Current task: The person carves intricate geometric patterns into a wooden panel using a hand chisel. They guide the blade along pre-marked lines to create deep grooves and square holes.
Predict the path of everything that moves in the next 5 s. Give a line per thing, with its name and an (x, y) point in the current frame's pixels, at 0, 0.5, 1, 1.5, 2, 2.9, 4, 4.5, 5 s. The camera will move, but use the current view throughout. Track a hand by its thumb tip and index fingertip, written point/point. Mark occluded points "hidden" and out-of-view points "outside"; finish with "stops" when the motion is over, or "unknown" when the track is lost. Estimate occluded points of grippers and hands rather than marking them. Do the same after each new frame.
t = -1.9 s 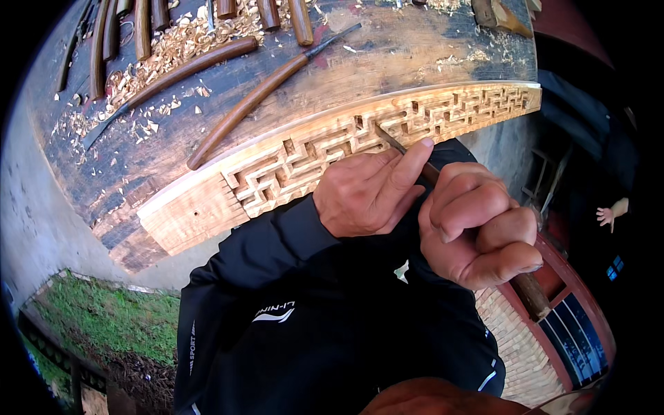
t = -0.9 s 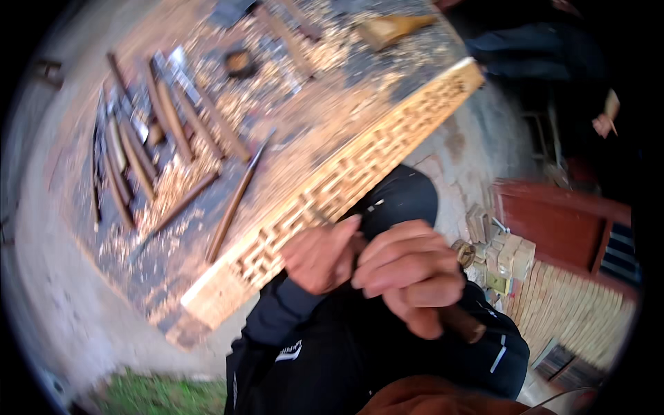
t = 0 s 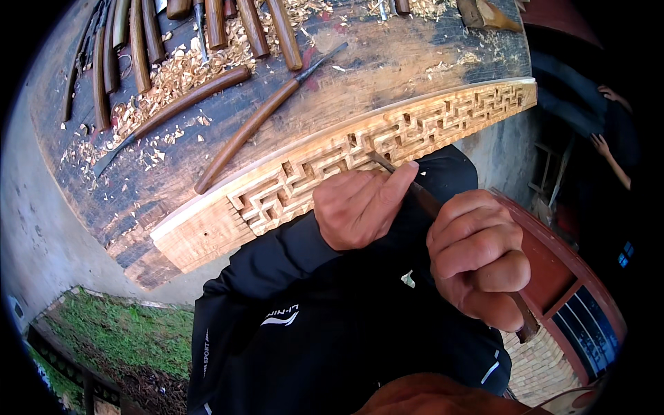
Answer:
wood-handled carving chisel: (431, 204) (415, 204) (489, 205) (465, 72) (464, 76) (475, 157) (460, 162) (465, 164) (457, 156)
left hand: (390, 184)/(412, 158) (383, 191)/(403, 162) (387, 203)/(420, 192) (334, 205)/(370, 194) (344, 193)/(375, 183) (422, 188)/(437, 139) (420, 185)/(432, 141) (421, 182)/(436, 140) (421, 181)/(428, 135)
right hand: (505, 342)/(471, 277) (462, 343)/(437, 273) (572, 318)/(530, 278) (550, 62)/(520, 72) (546, 52)/(522, 65) (592, 223)/(540, 210) (563, 225)/(518, 225) (574, 229)/(529, 234) (549, 224)/(526, 229)

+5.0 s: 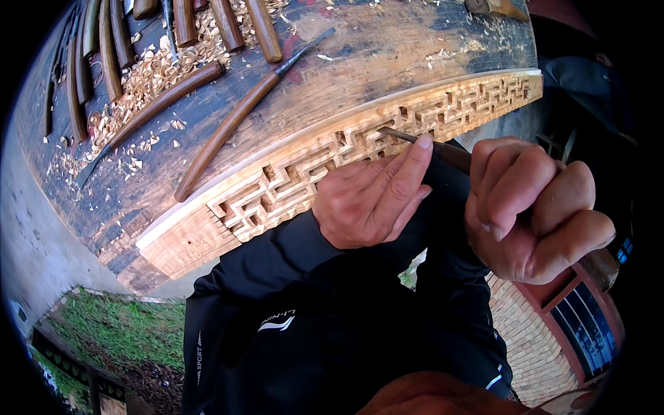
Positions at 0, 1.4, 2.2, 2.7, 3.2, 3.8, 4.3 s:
wood-handled carving chisel: (460, 159) (449, 161) (454, 169) (441, 167) (448, 179) (426, 206) (449, 179)
left hand: (419, 181)/(426, 133) (413, 180)/(418, 136) (410, 180)/(421, 141) (406, 178)/(409, 140) (410, 176)/(420, 144) (398, 187)/(420, 162) (415, 182)/(442, 139)
right hand: (562, 256)/(534, 250) (537, 274)/(524, 254) (567, 266)/(526, 257) (526, 282)/(506, 252) (542, 293)/(501, 261) (484, 364)/(456, 290) (530, 312)/(488, 249)

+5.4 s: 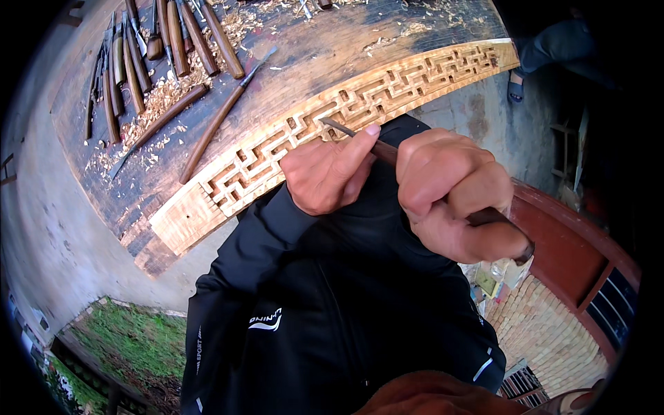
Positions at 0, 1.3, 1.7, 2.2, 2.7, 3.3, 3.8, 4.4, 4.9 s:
wood-handled carving chisel: (391, 155) (361, 124) (333, 118) (363, 141) (363, 129) (379, 128) (375, 120) (373, 116) (387, 122)
left hand: (362, 148)/(373, 122) (354, 134)/(346, 98) (348, 132)/(333, 97) (348, 145)/(354, 112) (354, 138)/(350, 101) (369, 141)/(370, 102) (372, 142)/(363, 97) (374, 144)/(362, 92) (378, 152)/(369, 98)
right hand: (523, 268)/(449, 207) (530, 191)/(427, 161) (455, 97)/(379, 132) (503, 233)/(414, 192) (522, 194)/(425, 176) (534, 172)/(443, 173) (533, 147)/(433, 160) (521, 125)/(439, 150) (549, 145)/(466, 165)

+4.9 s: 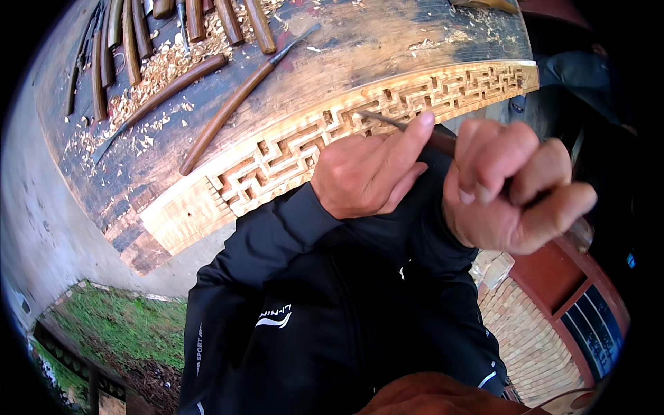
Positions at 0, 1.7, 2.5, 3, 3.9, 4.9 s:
wood-handled carving chisel: (446, 143) (437, 165) (422, 138) (439, 164) (443, 161) (434, 160)
left hand: (411, 161)/(426, 109) (392, 150)/(422, 134) (391, 146)/(407, 116) (399, 154)/(425, 135) (407, 159)/(429, 131) (404, 161)/(419, 132)
right hand: (590, 217)/(521, 212) (540, 300)/(488, 232) (543, 221)/(503, 197) (551, 284)/(490, 235) (564, 259)/(500, 229) (548, 237)/(483, 226)

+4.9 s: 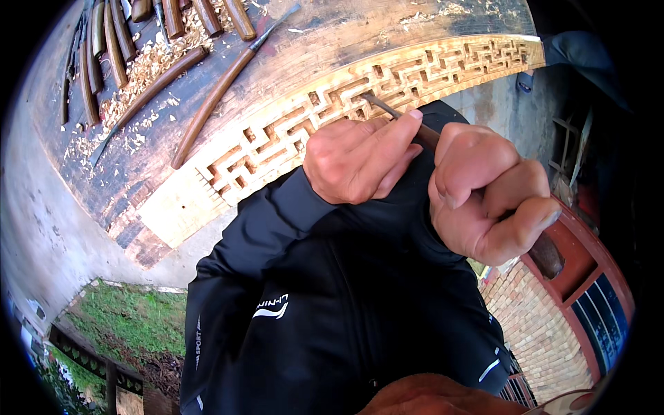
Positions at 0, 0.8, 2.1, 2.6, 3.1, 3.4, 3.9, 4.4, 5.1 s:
wood-handled carving chisel: (431, 138) (474, 166) (445, 134) (435, 127) (428, 140) (434, 133) (416, 130) (427, 128) (421, 149)
left hand: (402, 141)/(415, 109) (400, 156)/(425, 136) (394, 139)/(412, 100) (397, 130)/(404, 96) (388, 142)/(407, 107) (388, 143)/(409, 101) (383, 137)/(405, 101) (389, 139)/(407, 102) (402, 154)/(411, 120)
right hand: (559, 227)/(486, 211) (575, 265)/(530, 237) (571, 233)/(522, 208) (576, 225)/(516, 193) (514, 276)/(482, 222) (531, 224)/(504, 203) (528, 251)/(472, 206) (561, 227)/(497, 192) (449, 276)/(461, 233)

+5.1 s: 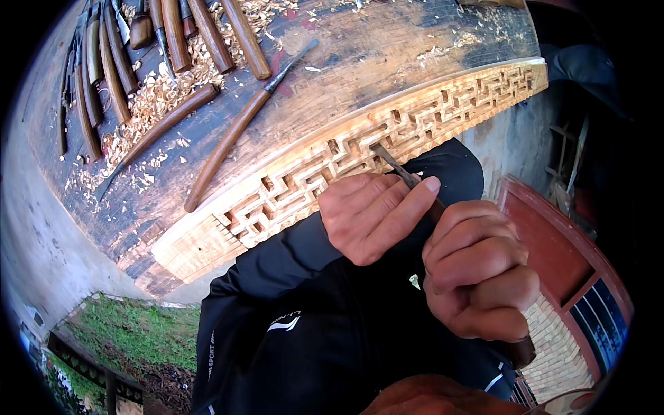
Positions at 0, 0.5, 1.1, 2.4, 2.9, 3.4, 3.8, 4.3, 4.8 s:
wood-handled carving chisel: (437, 211) (439, 215) (427, 233) (414, 224) (406, 221) (406, 212) (407, 191) (419, 222) (405, 219)
left hand: (414, 200)/(426, 174) (400, 186)/(429, 167) (385, 191)/(408, 174) (373, 191)/(398, 168) (377, 186)/(396, 164) (394, 178)/(394, 158) (389, 171)/(392, 146) (391, 187)/(401, 167) (376, 186)/(395, 160)
right hand: (458, 335)/(469, 292) (495, 375)/(473, 303) (482, 393)/(458, 320) (468, 400)/(443, 317) (454, 406)/(417, 318) (484, 391)/(431, 301) (518, 344)/(458, 275) (482, 388)/(454, 315) (461, 391)/(430, 310)

